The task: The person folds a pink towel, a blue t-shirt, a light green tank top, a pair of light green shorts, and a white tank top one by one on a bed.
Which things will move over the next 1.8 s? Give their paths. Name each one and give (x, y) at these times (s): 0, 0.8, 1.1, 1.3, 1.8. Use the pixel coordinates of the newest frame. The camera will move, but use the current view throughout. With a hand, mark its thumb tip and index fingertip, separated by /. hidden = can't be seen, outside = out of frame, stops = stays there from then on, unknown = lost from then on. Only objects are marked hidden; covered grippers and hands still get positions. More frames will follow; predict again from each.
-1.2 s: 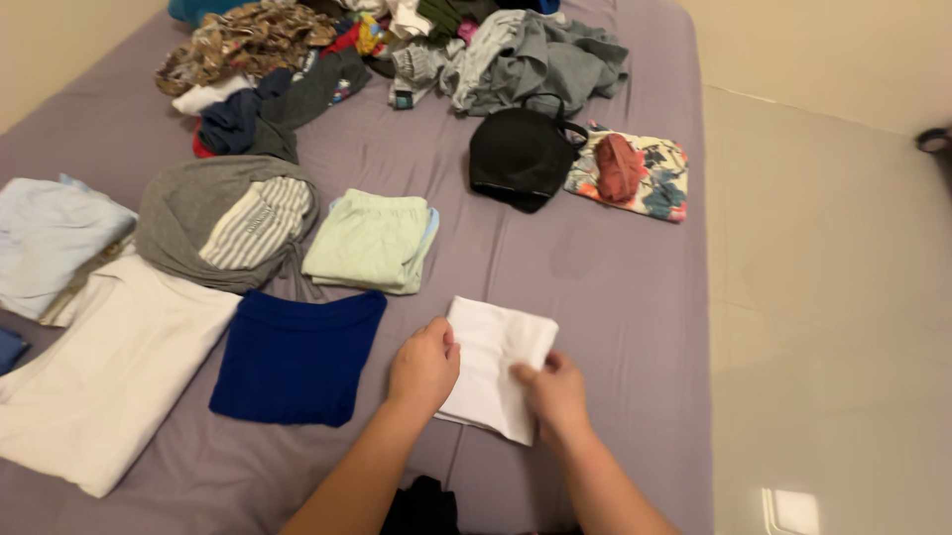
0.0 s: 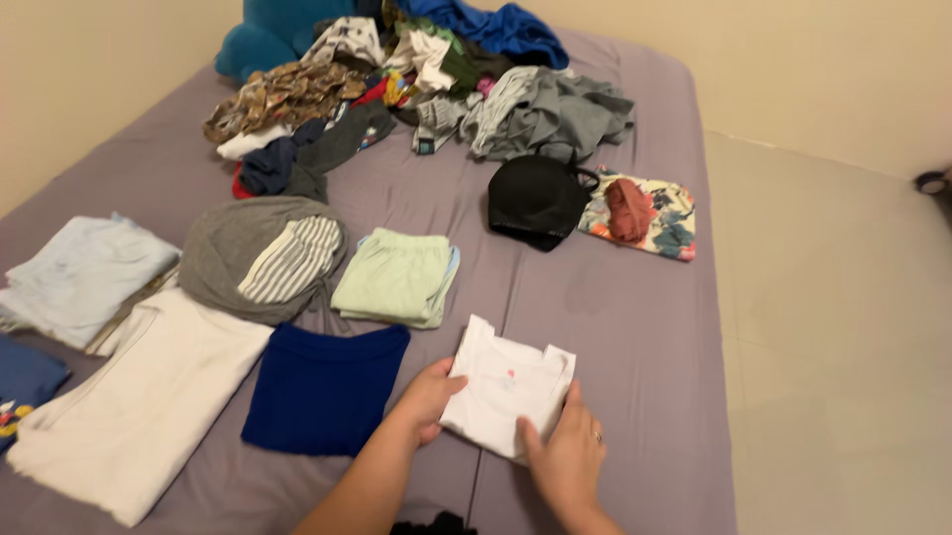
folded white tank top: (507, 392) (424, 356) (335, 387) (321, 386) (325, 393)
left hand: (467, 378)/(477, 364) (378, 352)/(384, 322) (286, 387)/(284, 376) (271, 387)/(270, 377) (321, 386)/(308, 346)
right hand: (520, 421)/(574, 384) (452, 358)/(459, 337) (364, 388)/(383, 366) (356, 388)/(378, 359) (327, 420)/(332, 365)

